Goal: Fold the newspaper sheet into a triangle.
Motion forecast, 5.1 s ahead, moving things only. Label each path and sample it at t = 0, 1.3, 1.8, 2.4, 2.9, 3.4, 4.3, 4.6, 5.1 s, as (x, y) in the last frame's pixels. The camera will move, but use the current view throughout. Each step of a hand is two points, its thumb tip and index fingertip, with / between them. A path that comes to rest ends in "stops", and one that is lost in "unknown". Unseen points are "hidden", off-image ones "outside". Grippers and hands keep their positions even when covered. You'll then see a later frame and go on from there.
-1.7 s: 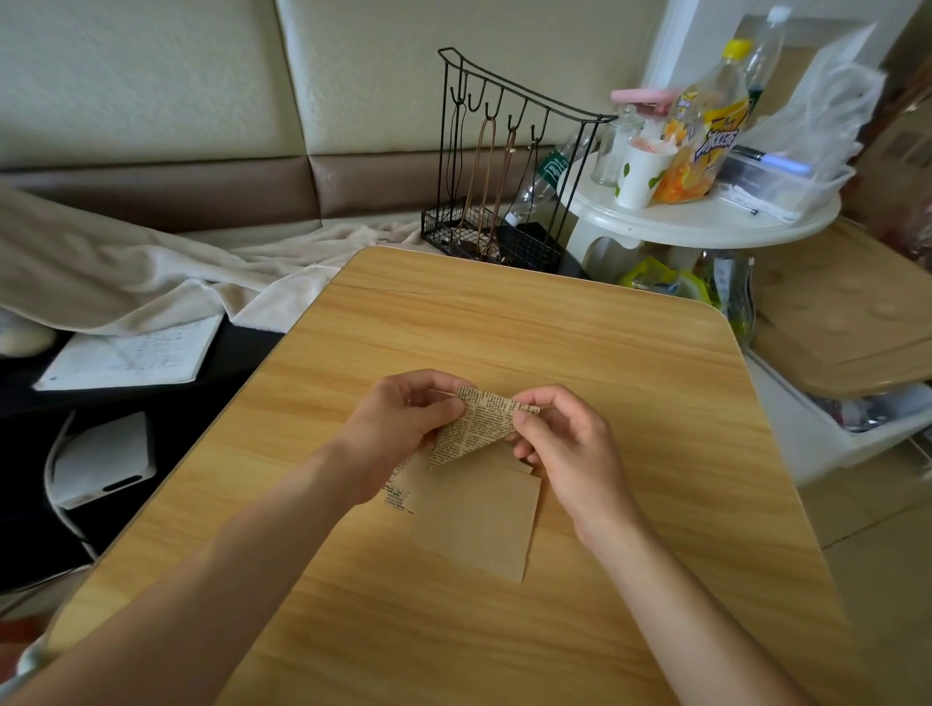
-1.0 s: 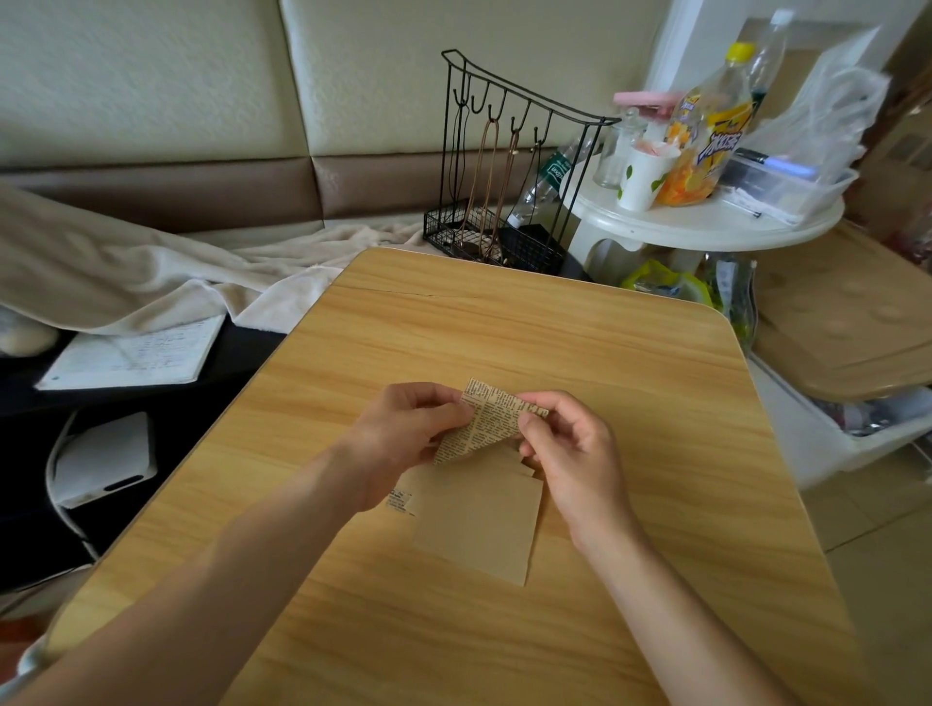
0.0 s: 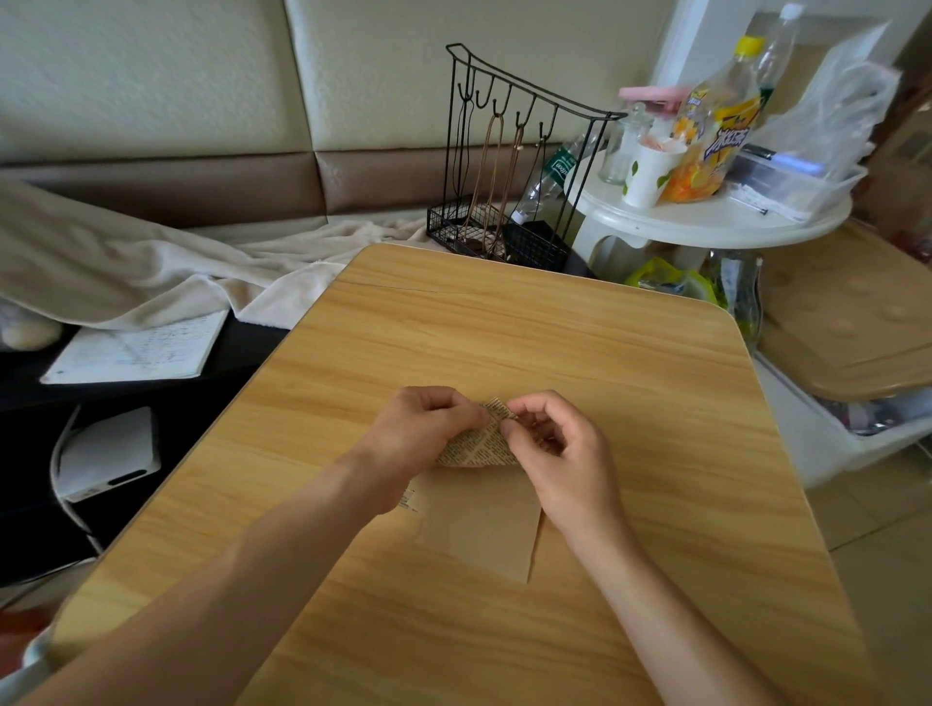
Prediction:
printed newspaper sheet: (481, 443) (483, 429) (483, 434) (477, 422) stops
left hand: (488, 416)/(487, 424) (478, 400)/(484, 407) (492, 406)/(484, 408) (472, 383)/(478, 401) (463, 381)/(462, 405) (479, 388)/(479, 411) (478, 386)/(480, 408) (468, 380)/(474, 405) (478, 386)/(486, 411)

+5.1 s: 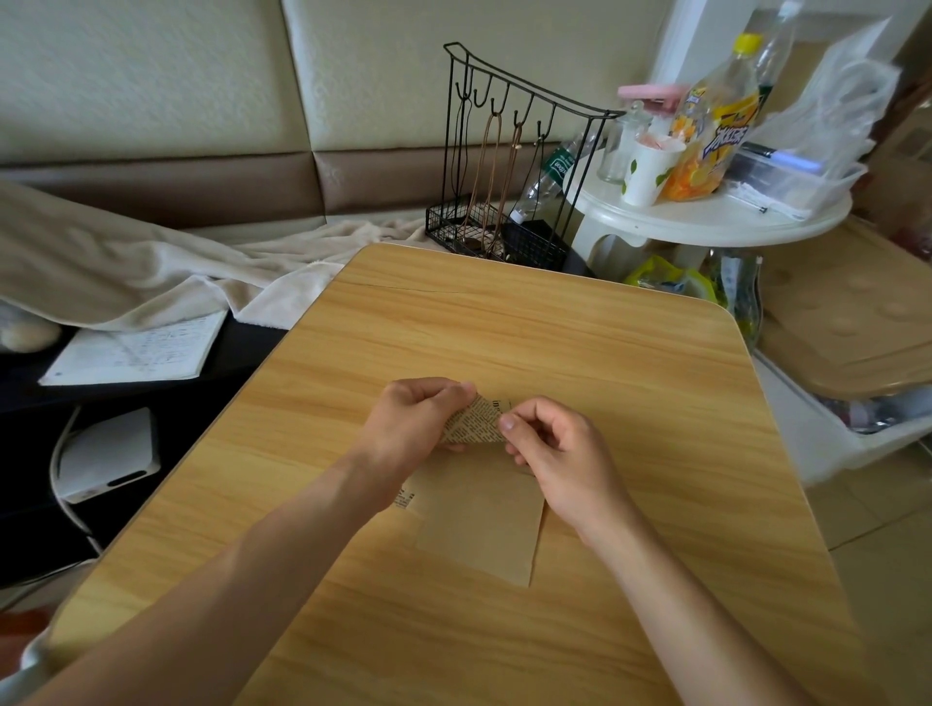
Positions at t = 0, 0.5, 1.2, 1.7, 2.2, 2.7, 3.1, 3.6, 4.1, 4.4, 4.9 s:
printed newspaper sheet: (475, 424) (472, 414) (477, 394) (474, 413) (491, 425) (492, 421) (484, 447) (480, 429) (452, 382) (448, 386) (442, 386)
left hand: (476, 386)/(484, 411) (466, 381)/(468, 405) (470, 371)/(447, 371) (471, 392)/(462, 386) (483, 436)/(500, 408) (491, 421)/(499, 415) (495, 428)/(496, 425) (484, 413)/(480, 397) (496, 396)/(491, 393) (494, 411)/(490, 414) (492, 409)/(490, 413)
right hand: (501, 417)/(500, 432) (503, 419)/(499, 432) (517, 410)/(510, 425) (514, 418)/(505, 436) (513, 415)/(507, 434) (512, 408)/(508, 417) (521, 404)/(506, 423) (524, 408)/(520, 416) (518, 395)/(517, 400) (513, 412)/(511, 412) (503, 420)/(505, 417)

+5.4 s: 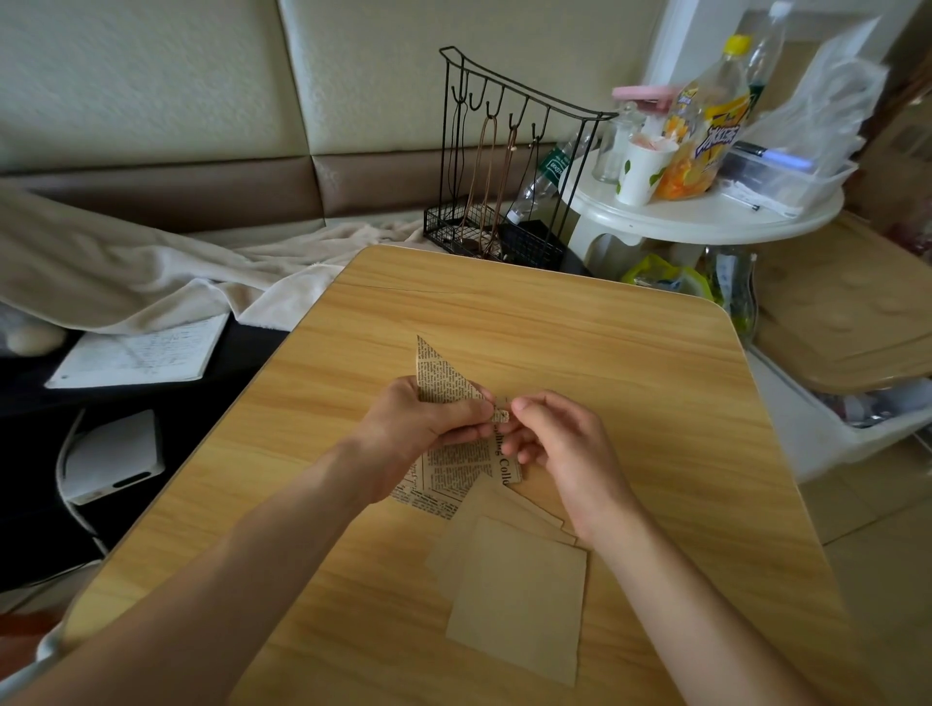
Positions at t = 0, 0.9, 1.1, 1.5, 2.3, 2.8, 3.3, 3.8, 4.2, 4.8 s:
printed newspaper sheet: (444, 381) (460, 393) (459, 391) (462, 399) (459, 403) (473, 377) (460, 379) (456, 383) stops
left hand: (489, 408)/(488, 403) (466, 383)/(480, 410) (467, 383)/(480, 409) (454, 371)/(477, 406) (446, 372)/(472, 390) (475, 387)/(451, 371) (464, 401)/(468, 387) (454, 403)/(471, 392) (454, 419)/(475, 411) (457, 419)/(477, 413)
right hand: (512, 402)/(501, 415) (501, 428)/(499, 434) (501, 422)/(498, 432) (502, 428)/(499, 436) (500, 428)/(499, 439) (517, 414)/(515, 422) (510, 419)/(501, 426) (503, 419)/(498, 429) (503, 418)/(498, 428) (504, 424)/(500, 437)

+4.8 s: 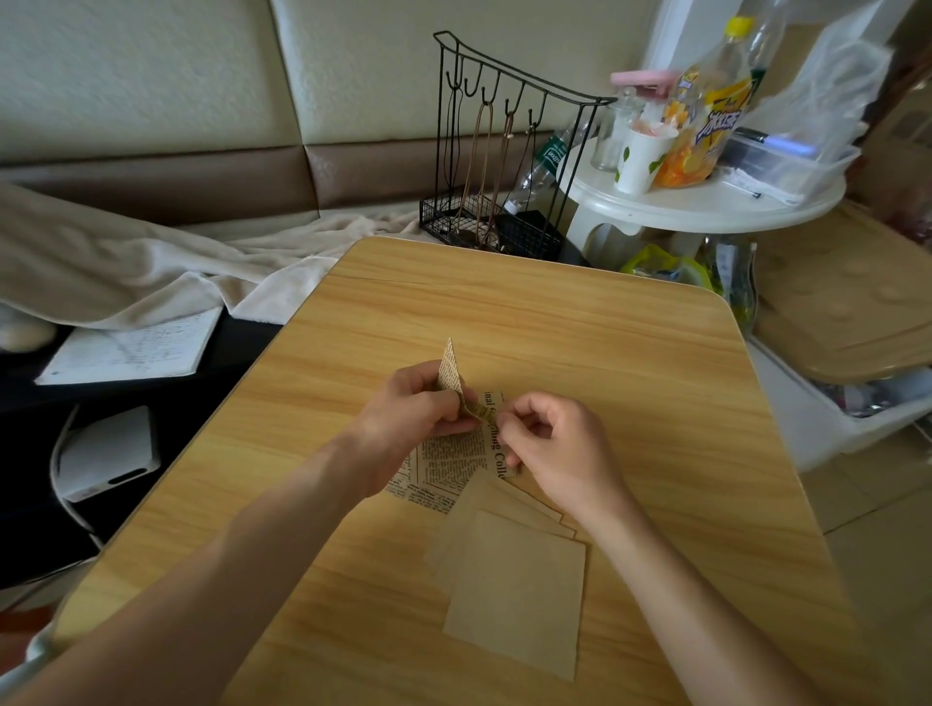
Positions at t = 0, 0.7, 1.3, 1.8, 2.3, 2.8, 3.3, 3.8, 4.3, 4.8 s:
printed newspaper sheet: (454, 381) (449, 375) (456, 376) (469, 390) (471, 397) (485, 402) (506, 402) (508, 401) (506, 406) (504, 407)
left hand: (454, 412)/(474, 406) (472, 404)/(465, 395) (465, 393)/(463, 392) (458, 394)/(466, 403) (462, 407)/(447, 380) (471, 432)/(465, 386) (502, 442)/(518, 386) (498, 419)/(516, 389) (498, 422)/(511, 374) (501, 423)/(510, 373)
right hand: (501, 417)/(498, 430) (505, 423)/(497, 423) (507, 413)/(501, 426) (498, 412)/(497, 422) (506, 421)/(505, 426) (522, 417)/(520, 421) (538, 425)/(538, 420) (544, 437)/(529, 441) (527, 427)/(518, 395) (523, 425)/(527, 412)

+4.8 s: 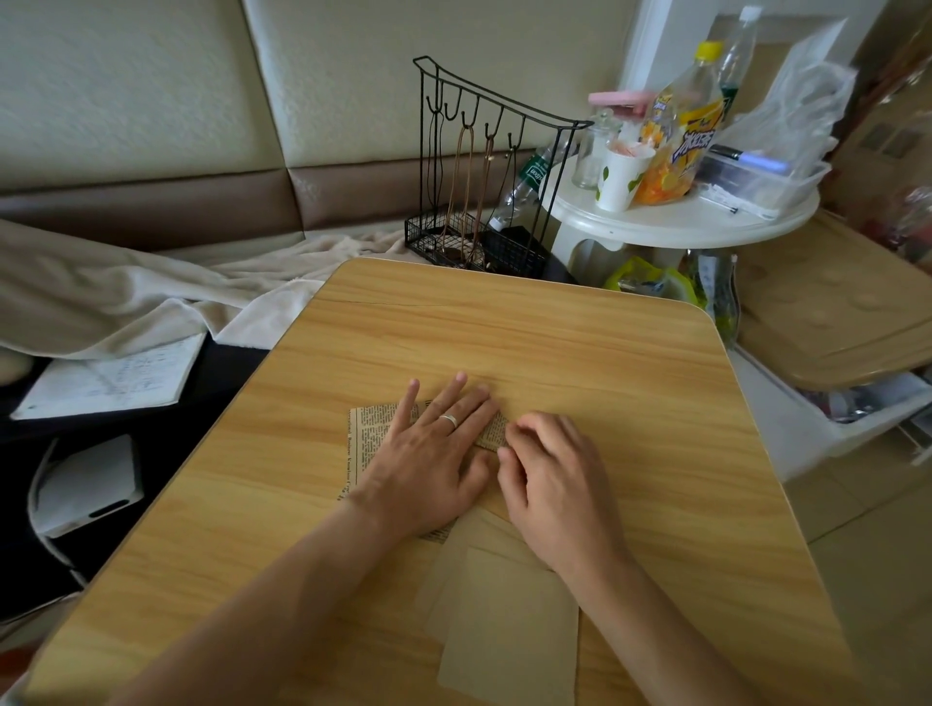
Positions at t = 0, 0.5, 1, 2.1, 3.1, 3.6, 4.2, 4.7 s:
printed newspaper sheet: (491, 431) (495, 431) (499, 432) (497, 430) (495, 431) (495, 428) (497, 432) (497, 411)
left hand: (488, 449)/(497, 395) (488, 449)/(495, 390) (498, 444)/(496, 388) (482, 429)/(492, 387) (480, 423)/(493, 385) (478, 426)/(490, 386) (479, 426)/(493, 383) (491, 461)/(491, 402)
right hand: (510, 450)/(514, 435) (523, 448)/(525, 444) (535, 451)/(533, 460) (524, 457)/(525, 465) (499, 457)/(508, 399) (513, 462)/(506, 447) (527, 466)/(530, 484) (511, 463)/(503, 443)

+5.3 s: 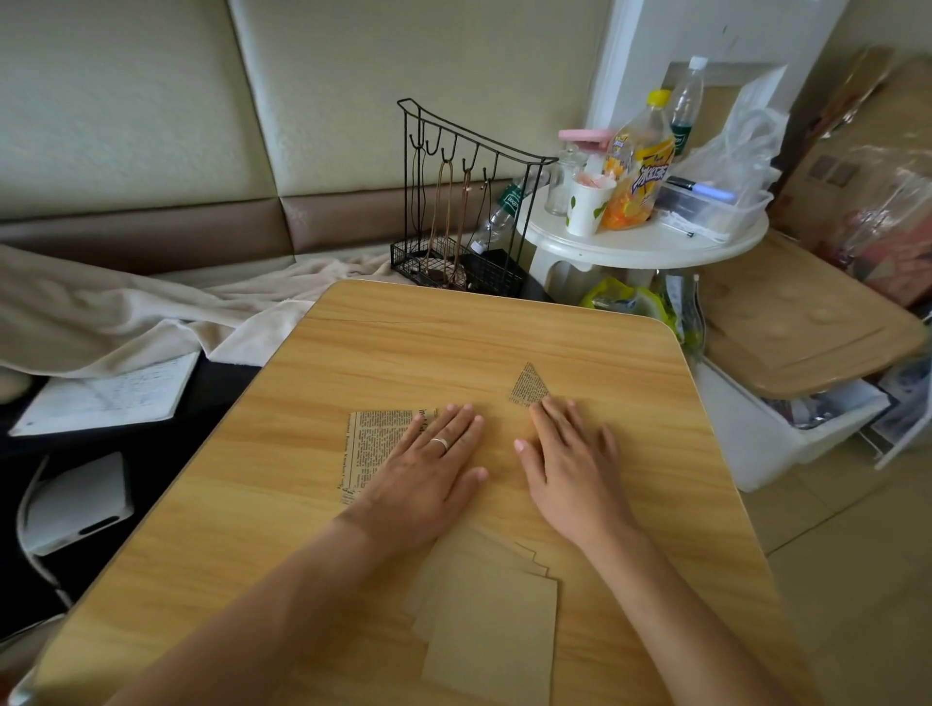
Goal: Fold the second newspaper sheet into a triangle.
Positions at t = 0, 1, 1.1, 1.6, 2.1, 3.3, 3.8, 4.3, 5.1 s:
newspaper sheet with bold headline: (384, 435) (398, 446) (404, 446) (435, 434) (430, 427) (432, 425) (432, 431) (432, 449) (430, 458)
left hand: (482, 466)/(482, 409) (402, 454)/(401, 411) (403, 453)/(407, 410) (416, 446)/(398, 378) (396, 423)/(403, 412) (402, 444)/(416, 423) (453, 433)/(439, 421) (450, 440)/(437, 437) (438, 435)/(442, 422)
right hand: (523, 436)/(537, 397) (433, 474)/(433, 448) (440, 461)/(448, 427) (467, 437)/(482, 409) (487, 430)/(488, 399) (467, 433)/(458, 439) (459, 437)/(461, 452) (468, 429)/(470, 441) (470, 436)/(471, 433)

